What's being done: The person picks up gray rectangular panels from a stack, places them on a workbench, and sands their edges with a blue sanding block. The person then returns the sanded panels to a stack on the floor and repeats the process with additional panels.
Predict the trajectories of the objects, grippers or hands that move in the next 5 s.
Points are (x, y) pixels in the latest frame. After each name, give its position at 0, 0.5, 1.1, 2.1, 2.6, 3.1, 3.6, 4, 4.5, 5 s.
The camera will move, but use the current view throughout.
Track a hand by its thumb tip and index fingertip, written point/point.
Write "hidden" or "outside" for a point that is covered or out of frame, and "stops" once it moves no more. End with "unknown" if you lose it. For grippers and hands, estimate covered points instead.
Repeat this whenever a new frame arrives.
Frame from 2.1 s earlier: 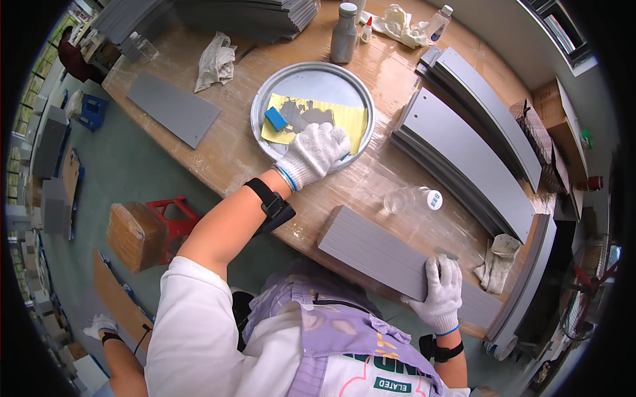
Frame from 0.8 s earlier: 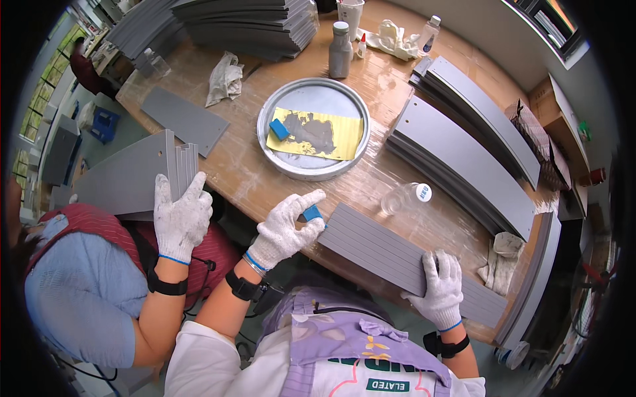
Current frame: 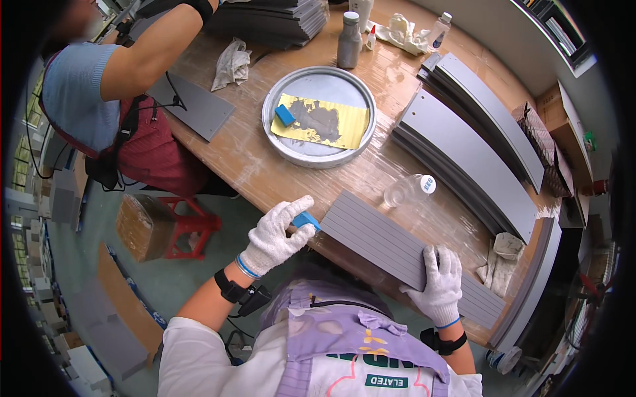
blue sanding block: (305, 222) (330, 184) (402, 245) (445, 237) (491, 280) (499, 319) (503, 302) (506, 305) (499, 310) (490, 324)
left hand: (313, 228)/(310, 197) (336, 194)/(334, 162) (394, 258)/(404, 232) (431, 254)/(446, 243) (414, 301)/(451, 266) (415, 295)/(457, 269) stops

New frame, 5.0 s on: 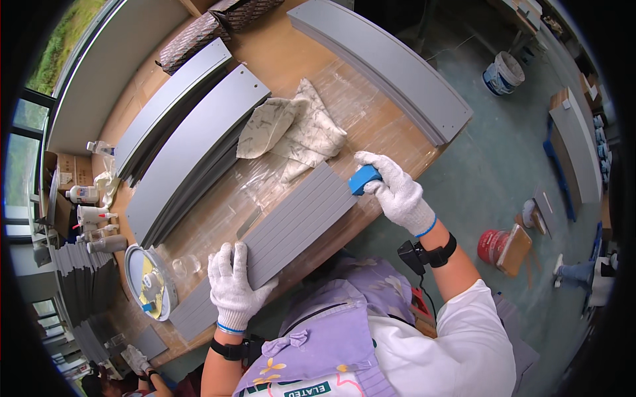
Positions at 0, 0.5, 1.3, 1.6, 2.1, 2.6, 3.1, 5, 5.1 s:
blue sanding block: (365, 180) (383, 194) (372, 185) (333, 150) (375, 190) (360, 170) (255, 258) (161, 284) (161, 284)
bundle of gray panels: (266, 248) (266, 248) (266, 248) (266, 248) (266, 248) (266, 248) (266, 248) (288, 257) (288, 256)
left hand: (267, 284)/(238, 245) (268, 285)/(239, 246) (270, 286)/(240, 245) (269, 284)/(240, 244) (268, 282)/(238, 243) (273, 279)/(243, 241) (253, 296)/(214, 267) (219, 330)/(191, 295) (218, 332)/(191, 296)
right hand: (374, 182)/(360, 156) (389, 200)/(377, 172) (381, 186)/(364, 161) (342, 155)/(330, 130) (385, 193)/(372, 166) (367, 173)/(355, 149) (272, 266)/(250, 246) (343, 140)/(366, 156) (342, 140)/(366, 157)

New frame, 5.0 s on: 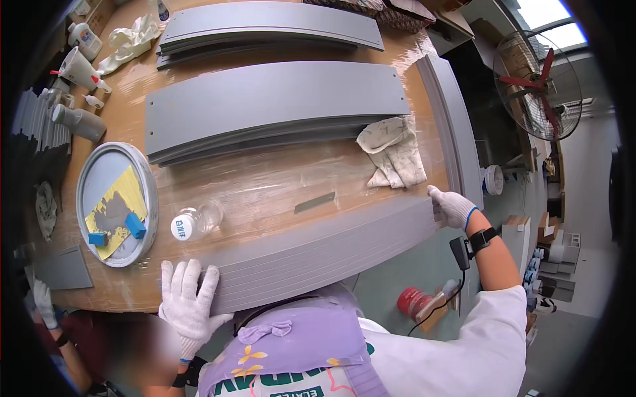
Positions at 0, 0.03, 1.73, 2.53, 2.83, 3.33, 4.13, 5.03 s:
bundle of gray panels: (318, 254) (318, 254) (277, 293) (246, 368) (247, 386) outside outside outside
left hand: (223, 322)/(213, 271) (220, 323)/(210, 273) (176, 335)/(186, 326) outside outside outside outside outside
right hand: (428, 188)/(425, 205) (427, 188)/(423, 205) (411, 218)/(394, 224) (167, 321)/(148, 306) (157, 376)/(146, 371) outside outside outside

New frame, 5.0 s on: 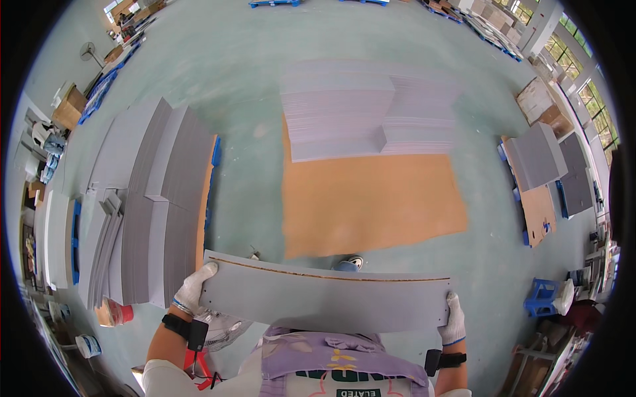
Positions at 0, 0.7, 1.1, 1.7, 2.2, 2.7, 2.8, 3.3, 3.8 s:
bundle of gray panels: (326, 298) (384, 194) (345, 156) (328, 147) (333, 146) (334, 146) stops
left hand: (212, 264)/(224, 267) (258, 165)/(260, 177) (255, 134)/(257, 144) (269, 149)/(270, 157) (282, 146)/(283, 153) (283, 144)/(283, 151) (284, 144)/(284, 151) (293, 140)/(294, 147) (289, 149)/(289, 158)
right hand: (453, 294)/(442, 292) (460, 216)/(450, 219) (421, 186)/(413, 191) (374, 147)/(374, 152) (375, 142)/(376, 147) (369, 155)/(369, 162) (364, 153)/(360, 160) (370, 147)/(365, 153) (370, 145)/(366, 152)

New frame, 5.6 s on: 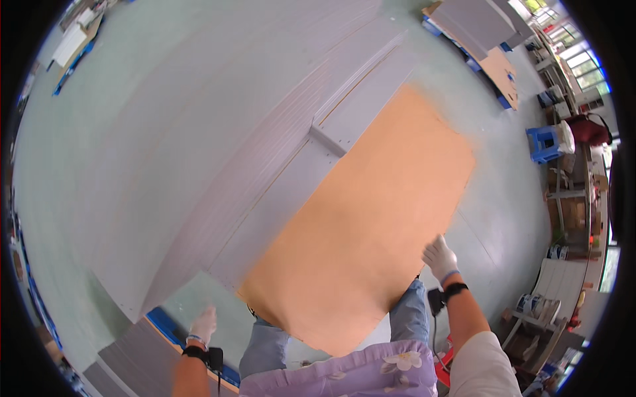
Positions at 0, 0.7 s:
left hand: (204, 307)/(212, 310) (306, 372)/(294, 367)
right hand: (436, 243)/(429, 239) (496, 326)/(488, 326)

